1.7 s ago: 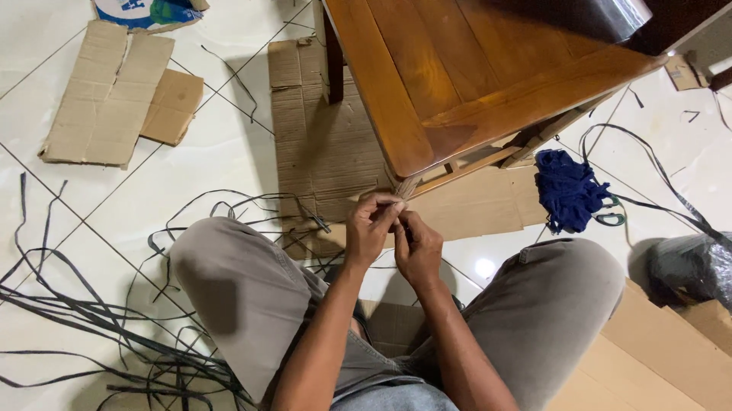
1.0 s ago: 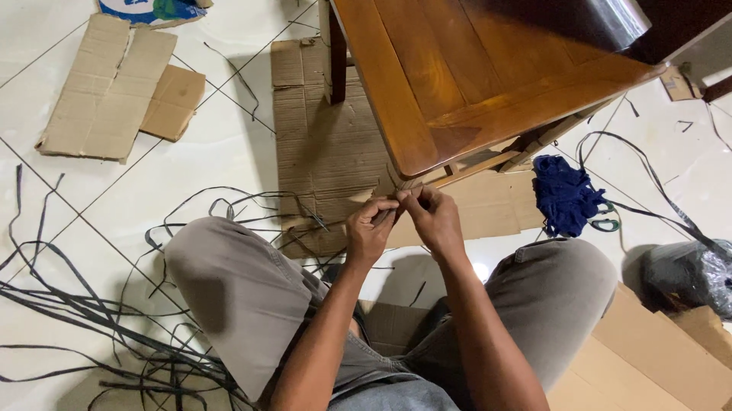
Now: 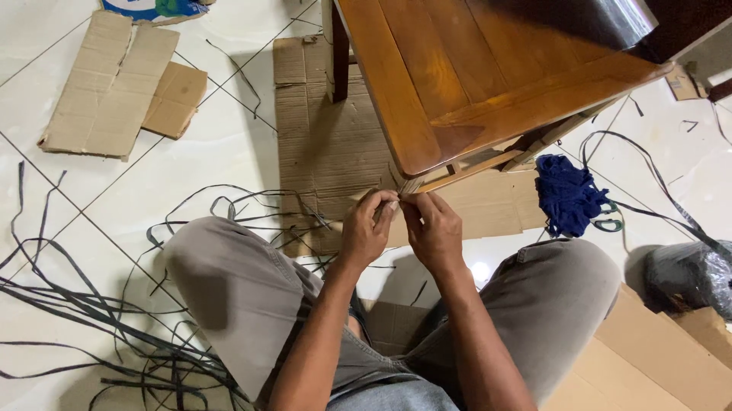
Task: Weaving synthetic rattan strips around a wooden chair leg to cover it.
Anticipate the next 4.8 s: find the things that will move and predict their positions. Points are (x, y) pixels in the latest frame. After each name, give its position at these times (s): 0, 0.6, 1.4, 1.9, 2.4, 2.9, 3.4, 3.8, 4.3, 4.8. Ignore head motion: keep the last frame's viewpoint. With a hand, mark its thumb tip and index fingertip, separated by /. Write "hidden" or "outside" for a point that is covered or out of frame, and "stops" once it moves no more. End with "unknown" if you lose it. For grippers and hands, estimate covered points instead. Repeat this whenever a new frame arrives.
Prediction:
left hand: (390, 203)/(398, 201) (395, 197)/(397, 191) (395, 197)/(400, 193) (397, 200)/(401, 196) (388, 196)/(386, 195) (383, 190)/(383, 188) (386, 194)/(387, 194) (378, 187)/(384, 190) (380, 188)/(382, 188) (395, 201)/(395, 204)
right hand: (405, 203)/(403, 202) (407, 201)/(408, 202) (408, 203)/(404, 203) (403, 203)/(405, 207) (407, 211)/(406, 206) (417, 210)/(413, 201) (418, 198)/(407, 195) (415, 200)/(405, 199) (416, 211)/(408, 203) (408, 202)/(404, 187)

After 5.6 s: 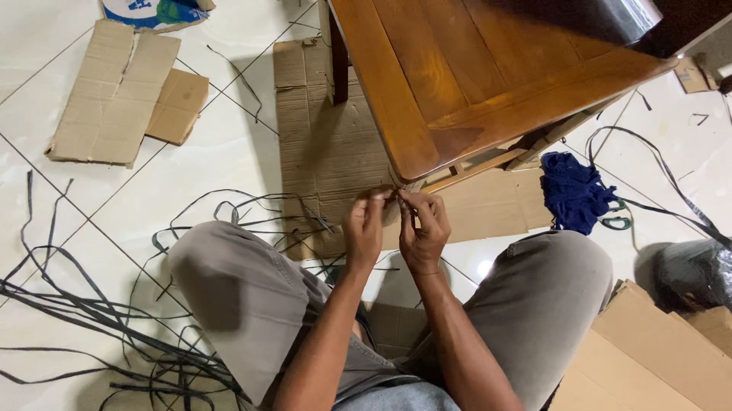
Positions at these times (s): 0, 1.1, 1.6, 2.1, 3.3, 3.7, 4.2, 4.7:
left hand: (380, 195)/(391, 194) (397, 197)/(396, 196) (396, 198)/(398, 196) (396, 196)/(398, 196) stops

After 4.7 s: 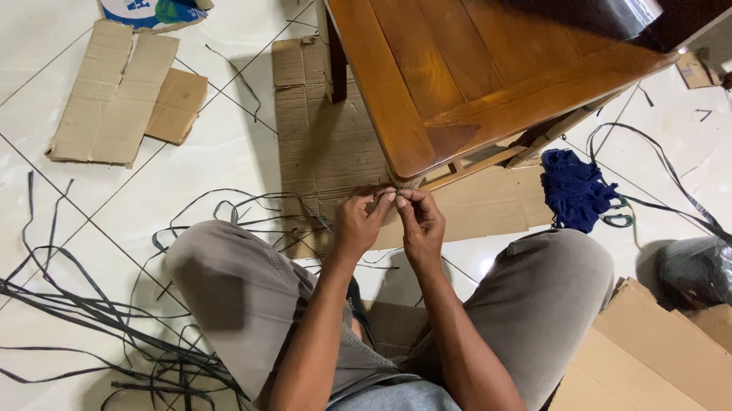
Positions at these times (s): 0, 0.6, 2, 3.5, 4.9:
short black plastic strip: (397, 192) (398, 193) (399, 211) (398, 201) (398, 201)
left hand: (391, 195)/(393, 192) (387, 189)/(386, 185) (397, 199)/(398, 198) (383, 214)/(375, 212) (333, 245)/(333, 250)
right hand: (400, 199)/(399, 194) (405, 206)/(408, 206) (397, 221)/(396, 227) (388, 226)/(390, 235) (346, 252)/(348, 249)

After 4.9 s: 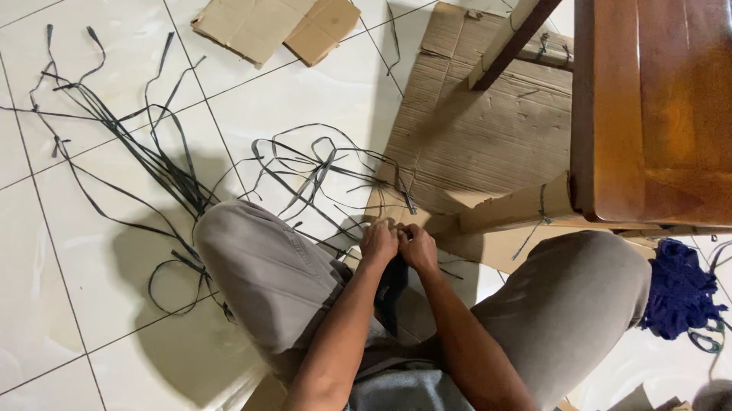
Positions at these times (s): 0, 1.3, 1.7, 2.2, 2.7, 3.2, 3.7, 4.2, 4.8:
long black plastic strip: (398, 227) (390, 235) (389, 232) (401, 236) (405, 219) (399, 220) (418, 211) (418, 212) (417, 202)
left hand: (395, 222)/(390, 227) (389, 243)/(366, 230) (365, 220)/(337, 214) (389, 223)/(385, 221) (401, 231)/(396, 228) (394, 221)/(390, 222) (372, 225)/(362, 211) (357, 214)/(352, 207) (367, 203)/(364, 191)
right hand: (400, 234)/(402, 232) (416, 240)/(412, 222) (417, 239)/(420, 227) (419, 230)/(421, 215) (408, 230)/(408, 219) (402, 234)/(396, 230) (416, 233)/(416, 228) stops

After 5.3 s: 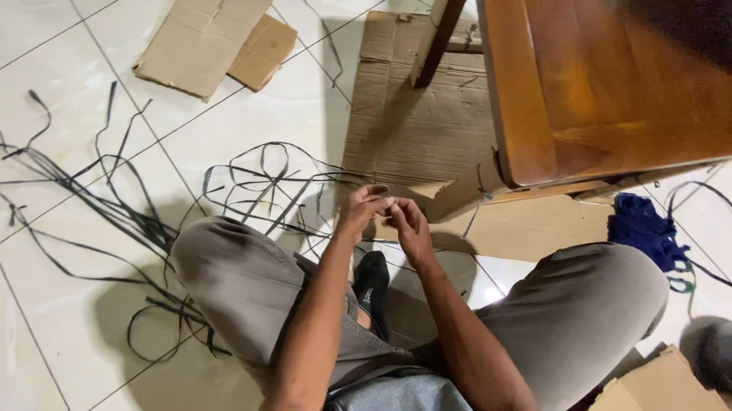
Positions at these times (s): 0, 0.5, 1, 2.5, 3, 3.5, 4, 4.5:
long black plastic strip: (383, 201) (442, 221) (491, 224) (436, 196) (432, 200) (426, 204) (432, 199) (421, 200)
left hand: (393, 200)/(384, 188) (428, 198)/(422, 179) (457, 210)/(436, 182) (452, 174)/(455, 171) (441, 173)/(440, 170) (406, 189)/(393, 190) (421, 172)/(420, 174) (430, 174)/(428, 173)
right hand: (392, 204)/(386, 203) (453, 237)/(453, 241) (492, 236)/(491, 245) (445, 208)/(459, 210) (438, 208)/(454, 212) (457, 217)/(464, 211) (491, 200)/(483, 199) (459, 199)/(454, 196)

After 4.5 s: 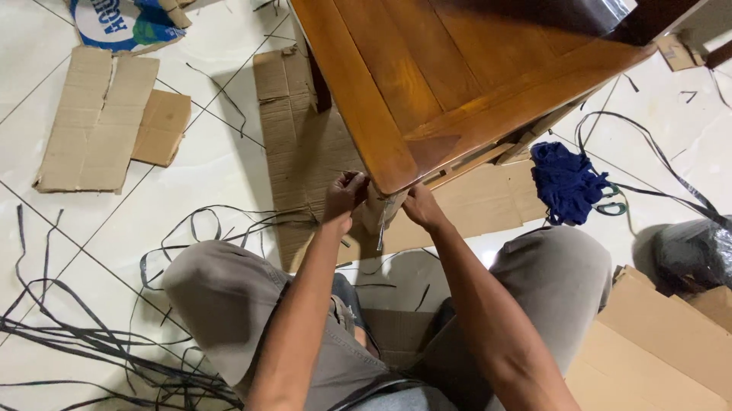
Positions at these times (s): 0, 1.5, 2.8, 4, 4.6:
long black plastic strip: (364, 203) (381, 219) (382, 213) (379, 208) (384, 212)
left hand: (364, 175)/(362, 175) (385, 205)/(382, 206) (387, 220)/(383, 213) (379, 202)/(378, 204) (383, 199)/(384, 199)
right hand: (396, 190)/(392, 188) (389, 216)/(390, 220) (382, 204)/(387, 212) stops

